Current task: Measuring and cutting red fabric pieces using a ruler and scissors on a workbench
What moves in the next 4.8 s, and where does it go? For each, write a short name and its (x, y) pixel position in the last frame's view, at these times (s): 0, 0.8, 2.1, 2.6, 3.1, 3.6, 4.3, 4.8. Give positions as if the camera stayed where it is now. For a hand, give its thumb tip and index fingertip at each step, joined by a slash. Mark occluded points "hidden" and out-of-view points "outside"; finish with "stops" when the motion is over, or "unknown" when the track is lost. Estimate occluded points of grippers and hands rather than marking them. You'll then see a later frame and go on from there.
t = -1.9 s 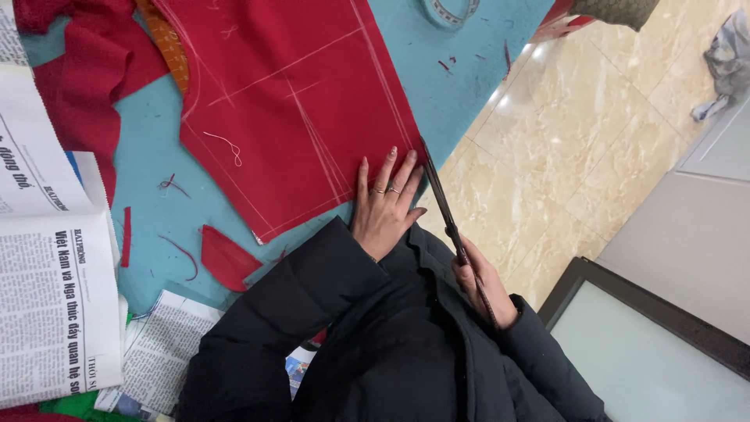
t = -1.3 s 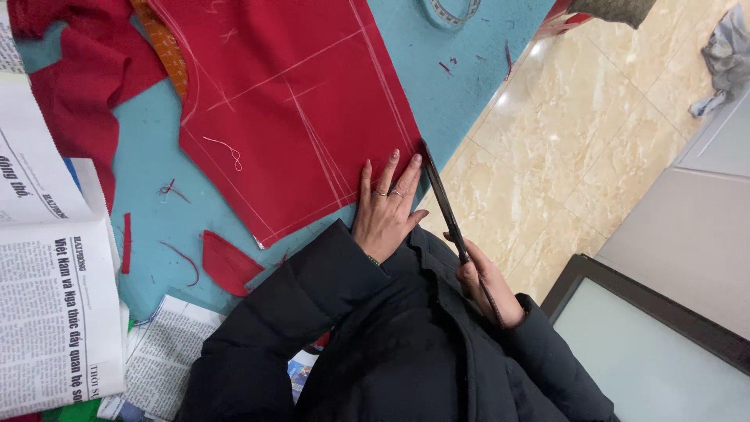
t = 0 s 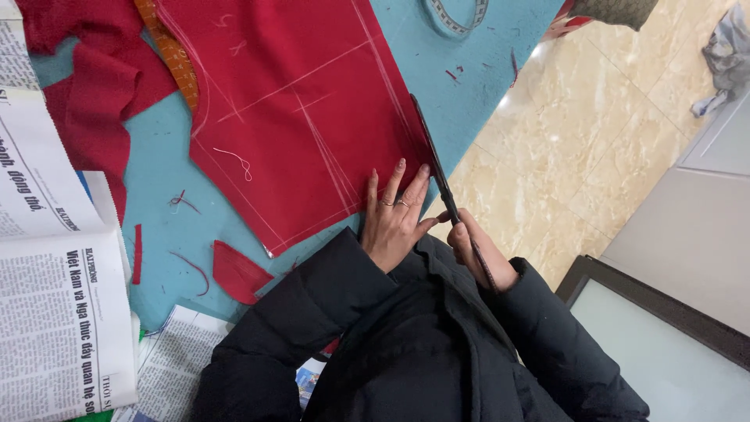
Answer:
large black tailor's scissors: (450, 205) (446, 189) (444, 171) (439, 166) (551, 176) (559, 169) (574, 62) (546, 134)
thin red fabric strip: hidden hidden hidden hidden (412, 70) (403, 59) (284, 182) (185, 285)
left hand: (441, 213)/(430, 174) (444, 216)/(431, 175) (444, 215)/(431, 177) (443, 212)/(433, 177) (442, 212)/(435, 199) (413, 81)/(396, 68) (319, 263)/(302, 276) (422, 165)/(418, 164)
right hand: (459, 224)/(437, 222) (454, 202)/(433, 208) (449, 184)/(434, 198) (441, 175)/(429, 196) (563, 193)/(525, 196) (581, 193)/(537, 192) (602, 70)/(561, 89) (584, 139)/(529, 149)

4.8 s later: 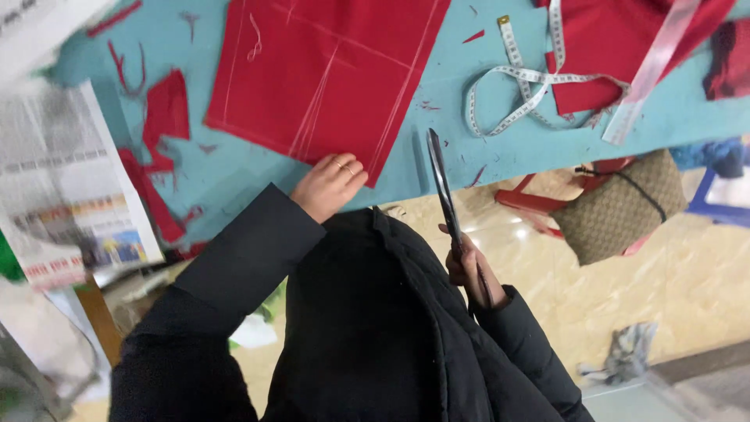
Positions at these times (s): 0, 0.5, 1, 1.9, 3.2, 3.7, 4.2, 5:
large black tailor's scissors: (454, 231) (378, 262) (352, 273) (347, 278) (344, 256) (351, 273) (350, 274) (342, 273)
left hand: (365, 178)/(364, 176) (363, 176)/(356, 177) (358, 174)/(357, 175) (356, 173)/(354, 176) (324, 167)/(358, 181) (339, 176)/(342, 148) (352, 194)/(357, 180) (356, 172)/(349, 178)
right hand: (470, 252)/(437, 235) (381, 293)/(364, 259) (351, 308)/(343, 271) (340, 306)/(342, 272) (338, 288)/(340, 251) (343, 301)/(349, 265) (343, 304)/(348, 266) (332, 310)/(340, 270)

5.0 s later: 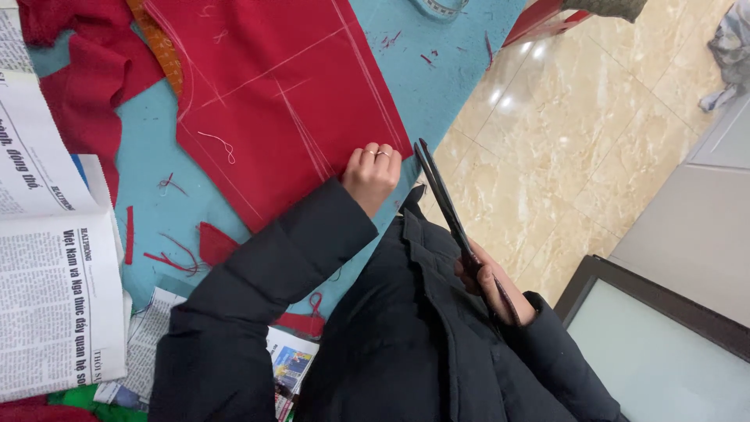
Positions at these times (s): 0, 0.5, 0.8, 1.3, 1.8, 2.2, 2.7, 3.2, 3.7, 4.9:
large black tailor's scissors: (458, 234) (444, 213) (439, 203) (439, 200) (438, 200) (431, 188) (430, 184) (426, 169) (429, 166) (421, 149)
right hand: (483, 269)/(452, 233) (459, 248)/(437, 215) (453, 238)/(437, 205) (449, 230)/(438, 204) (447, 227)/(429, 208) (443, 214)/(421, 200) (434, 206)/(420, 199) (434, 190)/(417, 190) (432, 186)/(424, 196) (423, 161)/(414, 181)

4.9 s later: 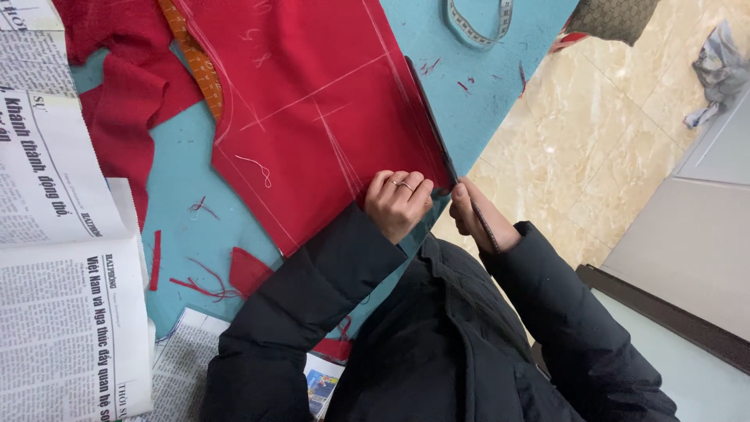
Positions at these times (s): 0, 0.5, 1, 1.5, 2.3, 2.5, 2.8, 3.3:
large black tailor's scissors: (452, 173) (452, 174) (446, 157) (447, 154) (481, 153) (544, 178) (559, 211) (581, 141)
thin red fabric strip: hidden hidden hidden hidden (416, 79) (416, 79) (416, 79) (401, 55)
left hand: (424, 183)/(425, 189) (424, 182)/(423, 190) (428, 182)/(427, 188) (425, 182)/(427, 188) (429, 187)/(429, 187) (427, 184)/(425, 177) (407, 130)/(401, 118) (396, 77)/(398, 84)
right hand: (456, 186)/(443, 204) (457, 182)/(444, 201) (449, 170)/(440, 190) (449, 164)/(442, 188) (484, 163)/(466, 177) (548, 189)/(520, 198) (574, 222)/(535, 224) (605, 155)/(562, 162)

